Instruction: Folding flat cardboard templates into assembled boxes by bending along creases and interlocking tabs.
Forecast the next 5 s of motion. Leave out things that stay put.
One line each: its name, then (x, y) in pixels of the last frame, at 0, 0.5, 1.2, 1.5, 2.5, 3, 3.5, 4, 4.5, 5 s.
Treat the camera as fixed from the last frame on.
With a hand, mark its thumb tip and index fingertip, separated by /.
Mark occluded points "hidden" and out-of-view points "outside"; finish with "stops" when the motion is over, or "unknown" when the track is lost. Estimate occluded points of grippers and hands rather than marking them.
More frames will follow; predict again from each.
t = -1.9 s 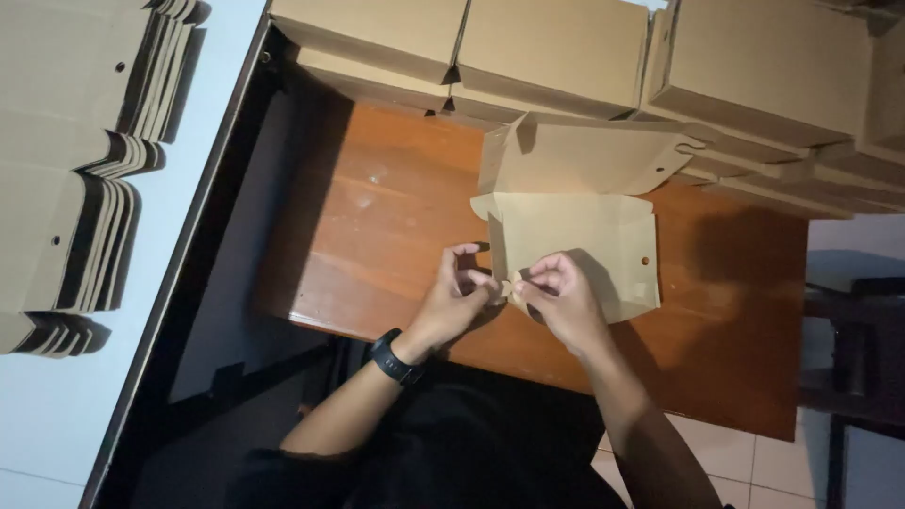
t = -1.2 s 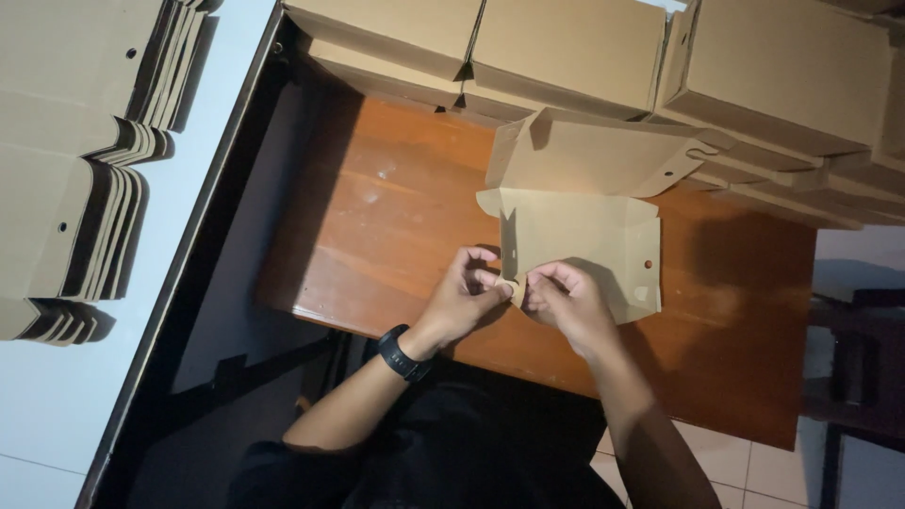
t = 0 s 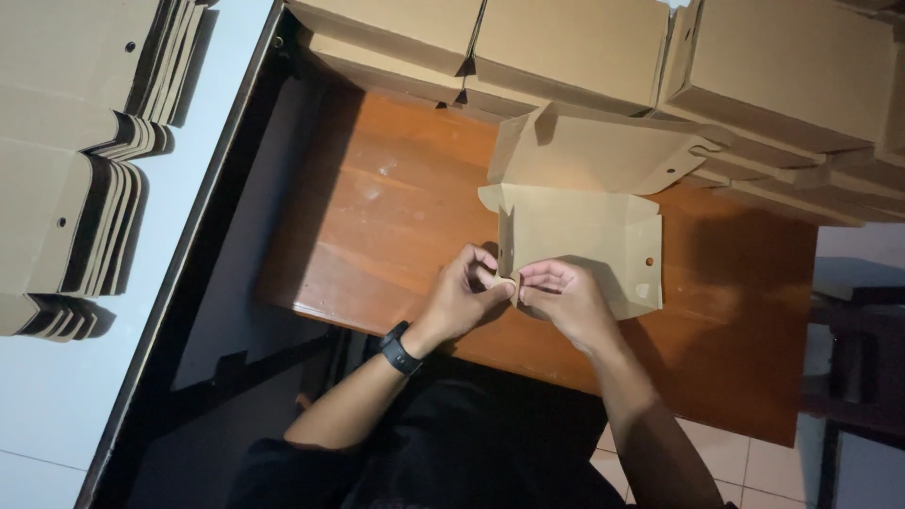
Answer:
brown folding cardboard box: (584, 205) (584, 209) (582, 209) (581, 214) (578, 221) (577, 251) (575, 257) (584, 294) (565, 308) (560, 269)
left hand: (515, 290)/(495, 268) (507, 289)/(496, 268) (498, 285)/(500, 271) (485, 220)/(457, 203) (509, 233)/(501, 209) (503, 240)/(489, 240) (493, 228)/(480, 225) (513, 320)/(489, 246) (483, 251)/(474, 219) (498, 220)/(479, 219)
right hand: (519, 295)/(518, 273) (519, 294)/(517, 272) (507, 294)/(507, 281) (664, 214)/(671, 217) (653, 232)/(640, 216) (649, 271)/(647, 263) (640, 276)/(664, 261) (646, 279)/(660, 265) (633, 302)/(642, 276) (625, 291)/(642, 283)

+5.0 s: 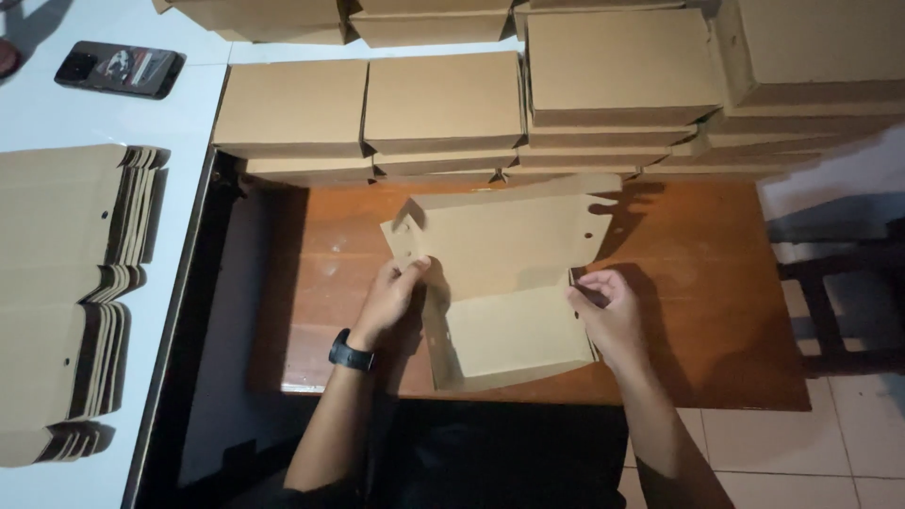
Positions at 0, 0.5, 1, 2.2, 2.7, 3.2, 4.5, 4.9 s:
brown folding cardboard box: (505, 288) (499, 277) (463, 266) (443, 260) (446, 258) (448, 257) (457, 266) (494, 262)
left hand: (433, 261)/(425, 264) (422, 257)/(414, 254) (401, 286)/(377, 278) (509, 278)/(501, 280) (503, 280)/(509, 279) (505, 279)/(511, 276) (511, 309)/(495, 293) (414, 301)/(411, 297)
right hand: (568, 293)/(585, 281) (571, 298)/(580, 282) (530, 298)/(540, 273) (510, 306)/(518, 274) (524, 285)/(529, 263) (514, 283)/(519, 273) (526, 287)/(537, 272) (578, 262)/(594, 243)

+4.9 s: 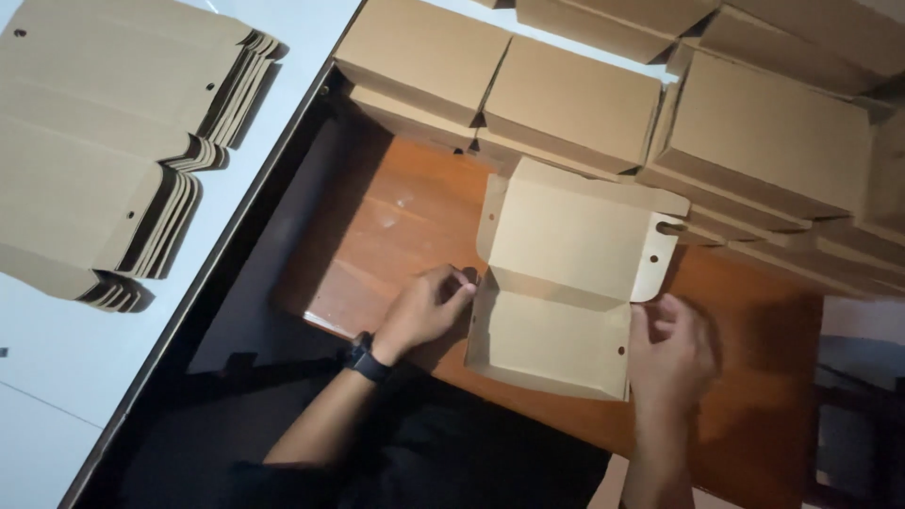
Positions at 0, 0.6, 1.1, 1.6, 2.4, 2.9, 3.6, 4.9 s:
left hand: (472, 288)/(467, 282) (476, 297)/(478, 281) (481, 289)/(478, 277) (483, 290)/(475, 276) (491, 302)/(478, 279) (479, 306)/(484, 287) (487, 307)/(491, 288) (475, 239)/(475, 173)
right hand: (639, 309)/(665, 298) (490, 286)/(496, 299) (503, 284)/(498, 300) (502, 286)/(496, 301) (501, 302)/(504, 300) (508, 306)/(507, 303) (506, 311)/(506, 300) (684, 246)/(728, 207)

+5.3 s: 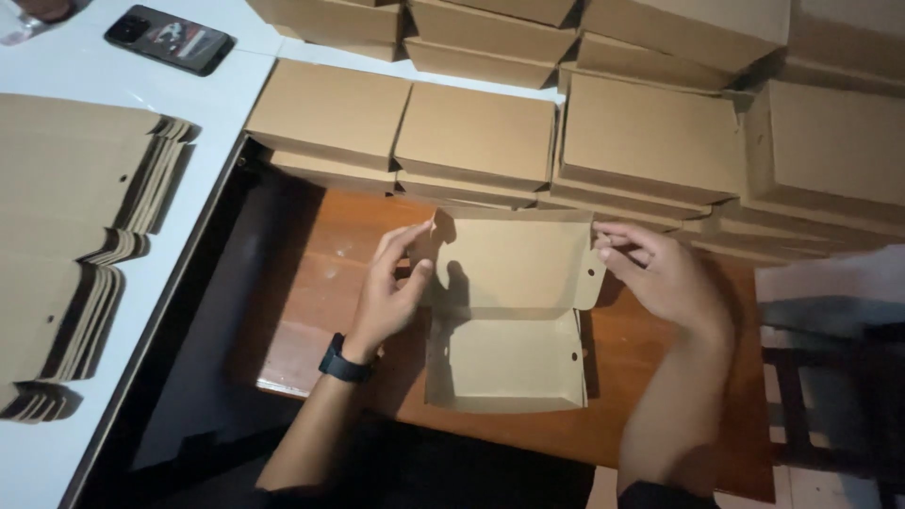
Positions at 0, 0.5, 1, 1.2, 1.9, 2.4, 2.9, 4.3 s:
left hand: (427, 267)/(432, 224) (438, 250)/(421, 238) (448, 270)/(424, 248) (438, 275)/(425, 257) (439, 280)/(418, 263) (435, 279)/(411, 269) (441, 290)/(431, 279) (440, 288)/(432, 252)
right hand: (606, 253)/(601, 222) (603, 248)/(603, 244) (490, 283)/(498, 272) (460, 282)/(474, 266) (452, 286)/(454, 285) (450, 291)/(450, 291) (464, 288)/(461, 286) (455, 300)/(447, 279)

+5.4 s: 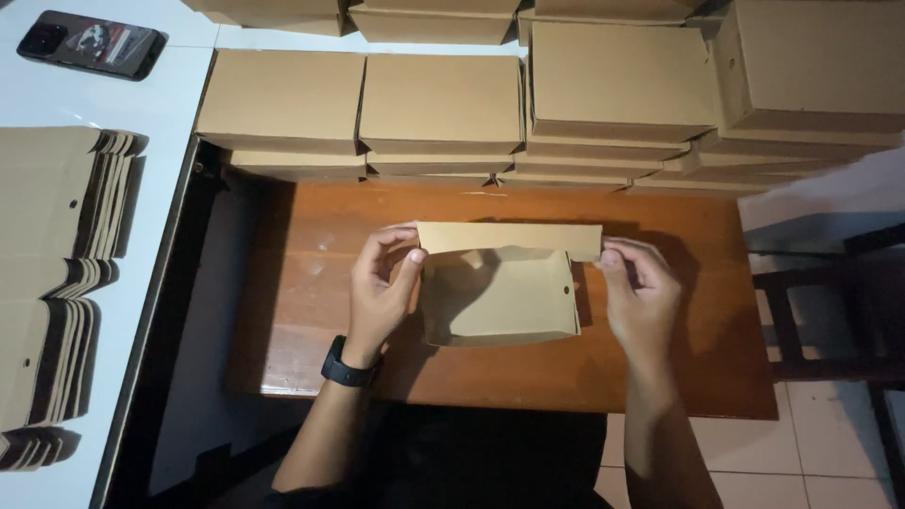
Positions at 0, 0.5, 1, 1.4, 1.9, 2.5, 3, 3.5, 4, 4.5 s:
right hand: (608, 252)/(607, 248) (596, 252)/(606, 241) (606, 233)/(615, 225) (618, 223)/(628, 228) (575, 250)/(616, 219) (600, 236)/(622, 221) (610, 230)/(636, 210) (613, 224)/(636, 201) (614, 231)/(623, 216) (600, 248)/(613, 226)

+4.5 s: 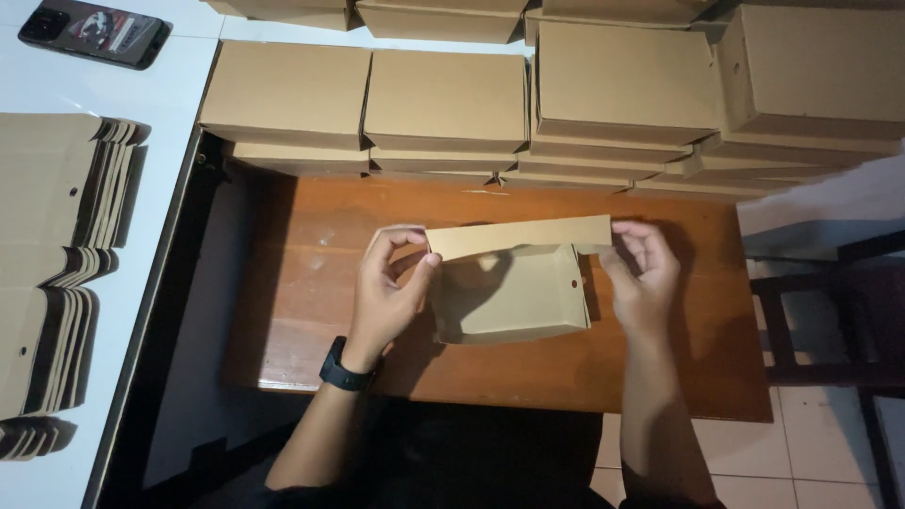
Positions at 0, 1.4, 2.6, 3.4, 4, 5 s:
brown folding cardboard box: (513, 276) (509, 273) (508, 244) (507, 252) (508, 238) (508, 249)
left hand: (433, 256)/(419, 243) (423, 281)/(425, 253) (429, 238)/(421, 220) (426, 238)/(430, 226) (431, 240)/(433, 226) (447, 282)/(433, 268)
right hand: (602, 247)/(615, 226) (596, 255)/(614, 236) (598, 219)/(609, 205) (598, 237)/(612, 217) (594, 218)/(608, 201) (580, 279)/(585, 265)

